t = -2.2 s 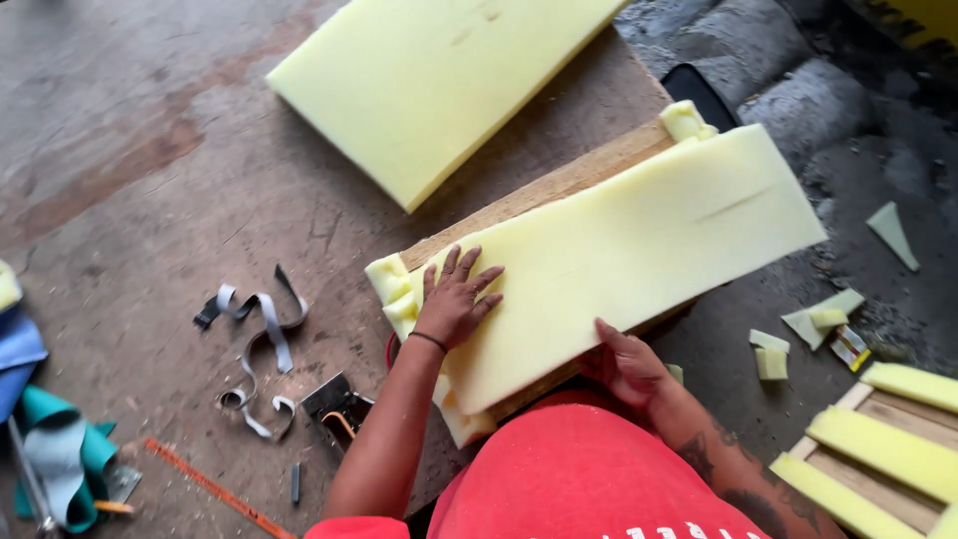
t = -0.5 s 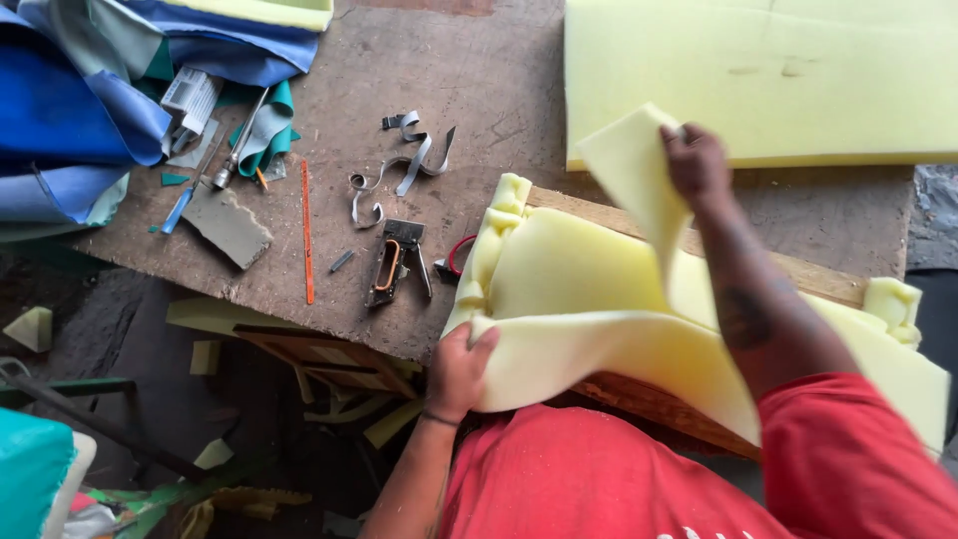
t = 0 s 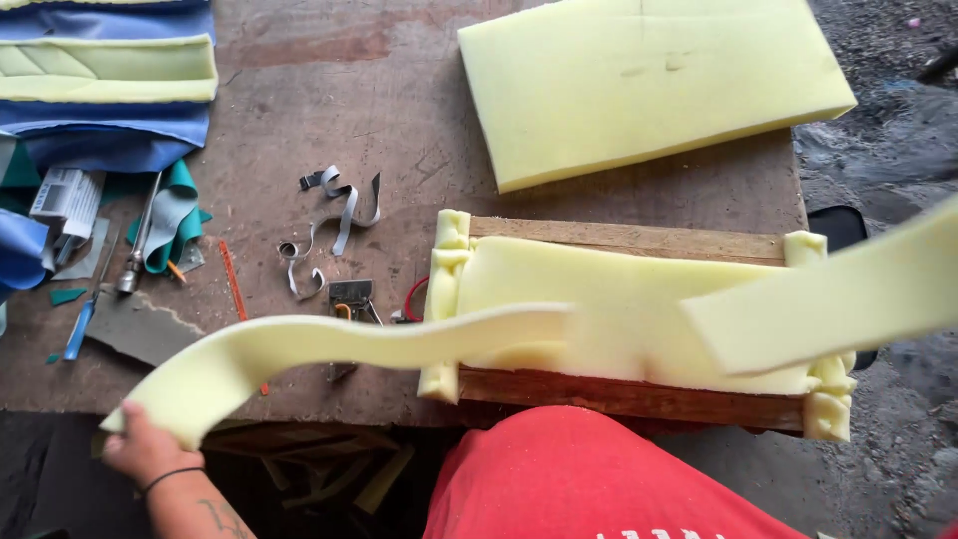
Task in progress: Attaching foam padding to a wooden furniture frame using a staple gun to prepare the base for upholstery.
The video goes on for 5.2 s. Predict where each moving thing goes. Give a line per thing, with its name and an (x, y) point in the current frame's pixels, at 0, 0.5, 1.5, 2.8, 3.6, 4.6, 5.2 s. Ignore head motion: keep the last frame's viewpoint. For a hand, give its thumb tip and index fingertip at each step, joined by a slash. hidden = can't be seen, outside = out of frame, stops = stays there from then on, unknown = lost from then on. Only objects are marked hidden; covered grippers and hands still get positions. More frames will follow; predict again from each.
yellow foam strip: hidden hidden (687, 434) (661, 427) (675, 419) stops
yellow foam strip: (322, 338) (310, 180) (259, 177) stops
metal staple gun: (350, 307) (350, 307) (350, 307) (349, 315) (367, 354) (444, 373) (443, 389)
left hand: (131, 398)/(135, 410) (240, 137)/(227, 115) (507, 412)/(496, 386) (379, 336)/(359, 338) (377, 382)/(365, 379) (459, 398)/(448, 391) (456, 416)/(449, 413)

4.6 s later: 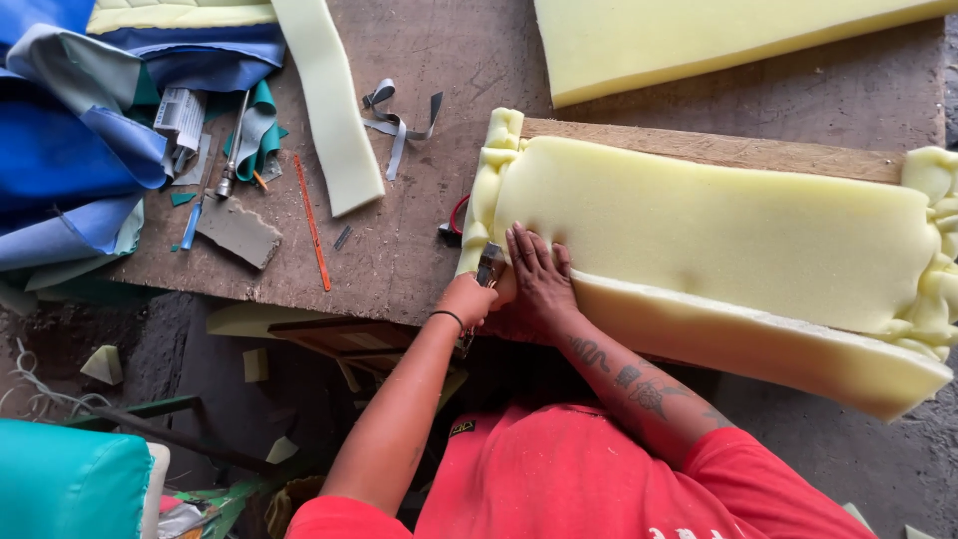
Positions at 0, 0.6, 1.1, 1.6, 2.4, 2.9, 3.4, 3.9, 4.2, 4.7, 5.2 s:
yellow foam strip: (726, 337) (727, 339) (661, 332) (657, 326) (706, 326) (702, 337) (707, 338) (678, 338) (681, 341) (670, 333) (727, 348)
metal staple gun: (485, 277) (483, 292) (404, 255) (413, 272) stops
left hand: (496, 300)/(489, 296) (492, 316)/(487, 315) (418, 265)/(396, 264) (750, 385)/(775, 340) (853, 357)/(845, 336) (813, 363)/(781, 331) (661, 339)/(642, 298) (616, 336)/(611, 293) (627, 348)/(610, 292) (630, 331)/(616, 302) (717, 344)/(709, 325)
right hand: (507, 317)/(508, 234) (544, 325)/(532, 273) (708, 346)/(730, 303) (856, 360)/(872, 341) (904, 369)/(900, 339) (900, 370)/(900, 344) (897, 367)/(897, 347) (890, 374)/(893, 356) (902, 404)/(915, 385) (857, 359)/(863, 338) (875, 359)/(875, 345)

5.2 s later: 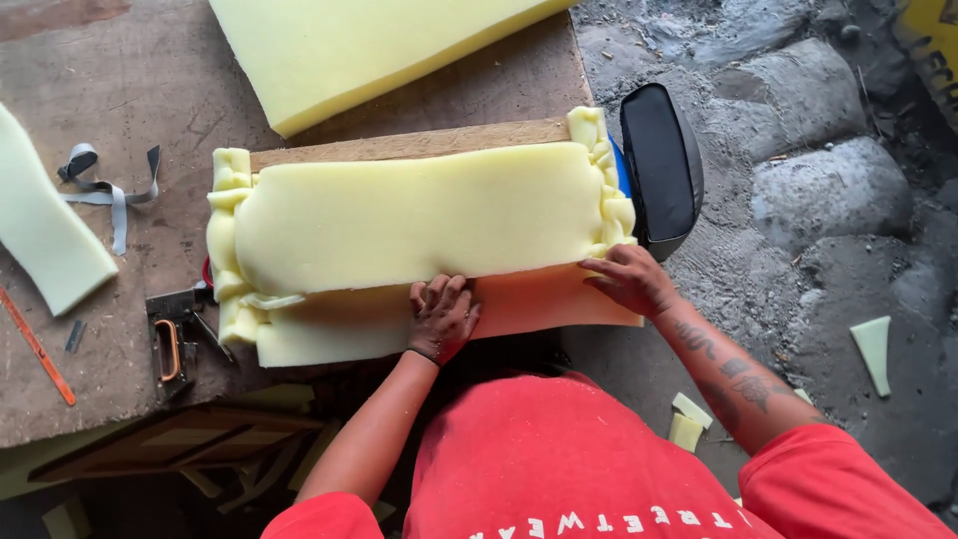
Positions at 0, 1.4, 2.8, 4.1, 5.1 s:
yellow foam strip: (486, 307) (429, 320) (429, 318) (432, 316) (438, 309)
metal staple gun: (172, 341) (172, 341) (168, 317) (574, 290) (598, 285)
left hand: (480, 306)/(468, 292) (556, 294)/(530, 284) (206, 324)/(178, 340) (594, 300)/(576, 303) (619, 297)/(599, 302)
right hand: (587, 277)/(580, 266) (590, 265)/(593, 256) (582, 259)/(579, 255) (593, 253)/(597, 245) (615, 259)/(629, 254)

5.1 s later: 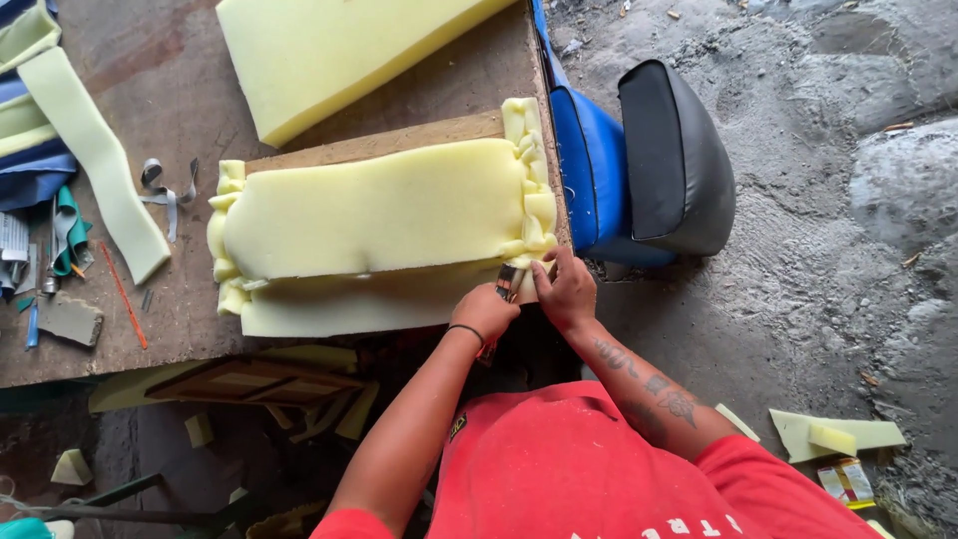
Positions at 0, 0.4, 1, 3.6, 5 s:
yellow foam strip: (389, 302) (385, 303) (392, 301) (364, 292) (359, 285)
metal staple gun: (504, 292) (495, 292) (280, 374) hidden (162, 298)
left hand: (517, 307)/(509, 309) (513, 306)/(507, 307) (286, 359)/(285, 370) unknown
right hand: (531, 266)/(548, 261) (547, 269)/(552, 264) (592, 284)/(585, 273) (365, 323)/(367, 261) (354, 307)/(359, 267)

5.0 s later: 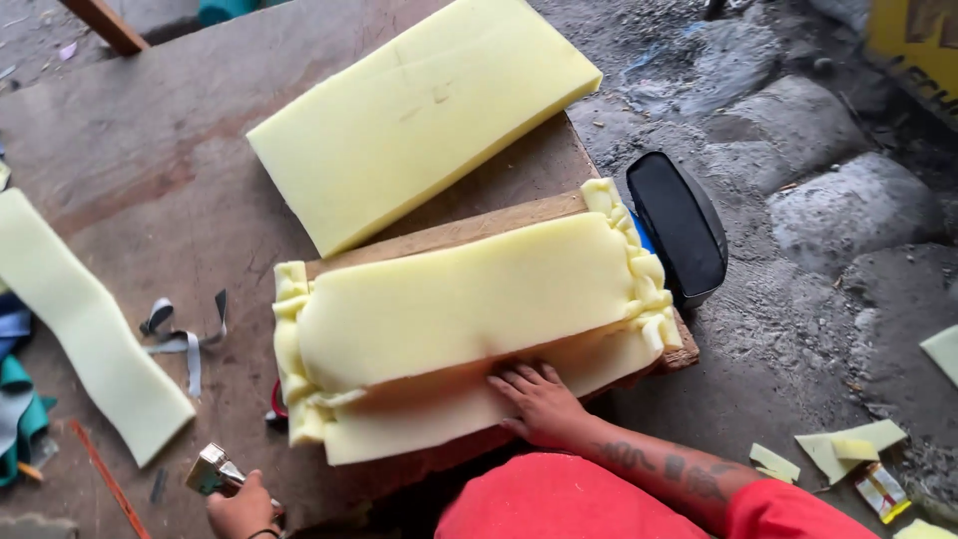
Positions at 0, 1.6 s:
yellow foam strip: (472, 401) (606, 353)
metal staple gun: (222, 476) (215, 446)
foam-padded wooden frame: (472, 311) (514, 333)
left hand: (256, 470)/(245, 489) (411, 427)/(387, 420)
right hand: (498, 425)/(489, 378) (612, 345)/(632, 329)

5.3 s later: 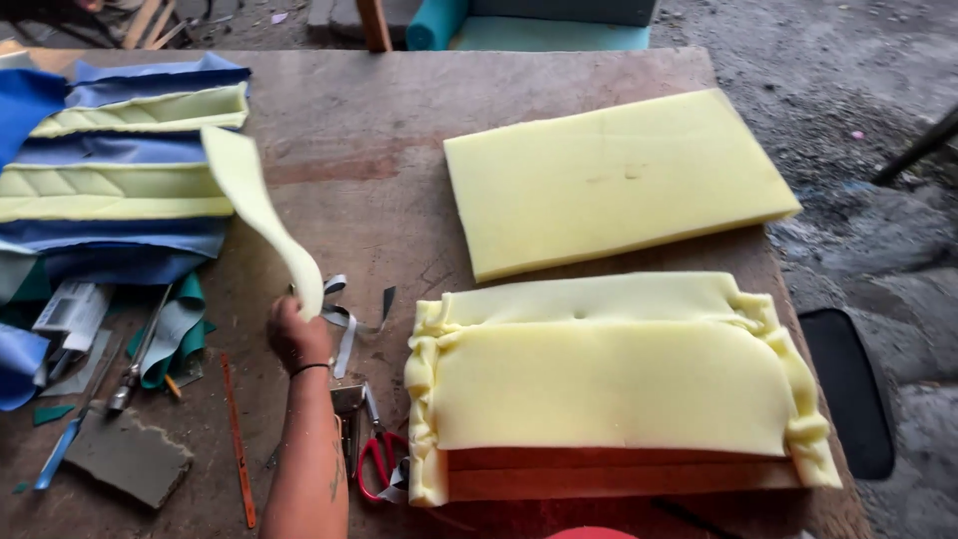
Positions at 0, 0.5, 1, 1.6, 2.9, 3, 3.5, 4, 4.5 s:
yellow foam strip: (262, 210) outside (701, 490) (721, 488) (654, 485) (663, 491) (656, 494) (637, 495) (617, 508)
left hand: (314, 317)/(306, 306) outside (467, 460)/(476, 436) (491, 466)/(460, 454) (478, 452)/(436, 440) (460, 452)/(425, 439) (460, 454)/(443, 444) (442, 451)/(434, 455) (410, 458)/(405, 446)
right hand: (835, 498)/(866, 488) outside/(758, 526) (791, 476)/(791, 443) (875, 472)/(871, 439) (771, 428)/(796, 414) (795, 437)/(826, 414) (795, 444)/(810, 441) (792, 450)/(816, 440) (474, 486)/(465, 461)

